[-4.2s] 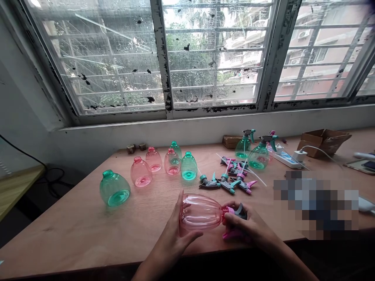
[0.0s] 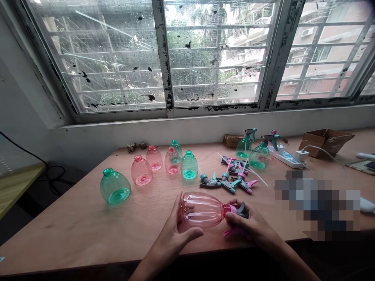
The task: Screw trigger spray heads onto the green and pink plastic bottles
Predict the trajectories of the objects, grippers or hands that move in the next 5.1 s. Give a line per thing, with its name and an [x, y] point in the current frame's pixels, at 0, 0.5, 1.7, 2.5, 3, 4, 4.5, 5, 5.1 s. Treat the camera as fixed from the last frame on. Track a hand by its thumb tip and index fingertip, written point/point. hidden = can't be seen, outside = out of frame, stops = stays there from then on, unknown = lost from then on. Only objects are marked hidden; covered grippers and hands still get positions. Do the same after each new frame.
pink plastic bottle: [202, 210] [202, 209] [203, 208] [203, 209] [203, 209] [204, 206] [205, 207] [205, 203] [206, 203]
left hand: [201, 228]/[182, 191] [202, 228]/[183, 190] [199, 227]/[182, 190] [201, 228]/[183, 190] [200, 229]/[183, 191] [198, 225]/[184, 191] [195, 218]/[187, 191] [195, 218]/[190, 196] [193, 216]/[191, 198]

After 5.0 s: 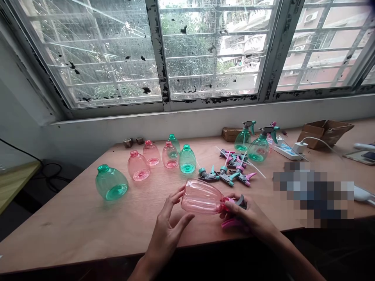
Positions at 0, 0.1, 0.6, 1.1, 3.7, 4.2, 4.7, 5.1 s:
pink plastic bottle: [203, 197] [203, 198] [204, 198] [204, 206] hidden [278, 152] [271, 147] [271, 147]
pink and grey spray head: [236, 208] [236, 208] [239, 205] [247, 226] hidden [282, 129] stops
left hand: [192, 212]/[187, 191] [190, 210]/[188, 193] [191, 209]/[188, 195] [191, 219]/[186, 198] [179, 216]/[182, 202] [181, 224]/[184, 204] [169, 176]/[174, 181] [190, 159]/[186, 145]
right hand: [225, 203]/[223, 205] [225, 201]/[223, 205] [226, 201]/[225, 206] [229, 230]/[232, 214] unknown

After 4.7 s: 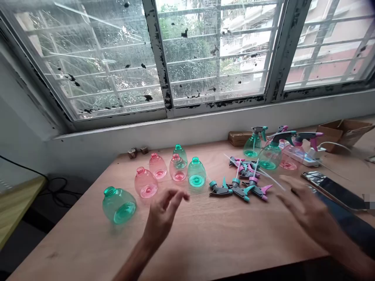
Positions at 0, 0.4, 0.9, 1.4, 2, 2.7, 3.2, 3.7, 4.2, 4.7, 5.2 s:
green plastic bottle: [196, 173] [196, 173] [200, 223] [187, 213] [209, 220] [212, 231] [212, 228] [215, 222] [217, 218] [214, 230] [212, 223]
teal and grey spray head: [241, 192] [241, 192] [264, 193] [271, 217] [246, 219] [254, 232] [254, 232] [255, 227] stops
left hand: [187, 201]/[192, 205] [204, 174]/[198, 159] [203, 235]/[186, 202] [184, 226]/[173, 202] [198, 235]/[192, 208] [209, 246]/[188, 205] [210, 249]/[184, 205] [212, 253]/[193, 208] [206, 240]/[196, 209] [211, 249]/[191, 207] [210, 247]/[190, 206]
right hand: [284, 195]/[282, 176] [239, 205]/[234, 191] [270, 199]/[260, 187] [270, 222]/[264, 210] [247, 225]/[238, 213] [242, 235]/[236, 221] [241, 235]/[241, 225] [242, 230]/[239, 221] [242, 228]/[239, 216] [243, 233]/[239, 221] [243, 232]/[238, 219]

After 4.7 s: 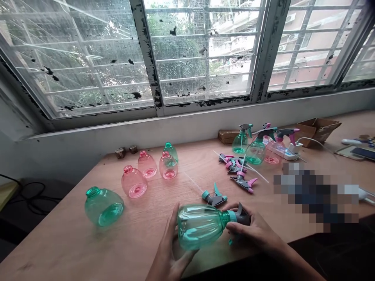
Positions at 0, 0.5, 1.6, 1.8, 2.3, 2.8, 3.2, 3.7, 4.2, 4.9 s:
left hand: [196, 244]/[177, 205] [195, 242]/[176, 204] [199, 256]/[179, 208] [198, 250]/[180, 207] [199, 250]/[178, 205] [200, 251]/[180, 206] [201, 253]/[180, 206] [202, 257]/[180, 206] [203, 264]/[178, 206] [204, 263]/[183, 208]

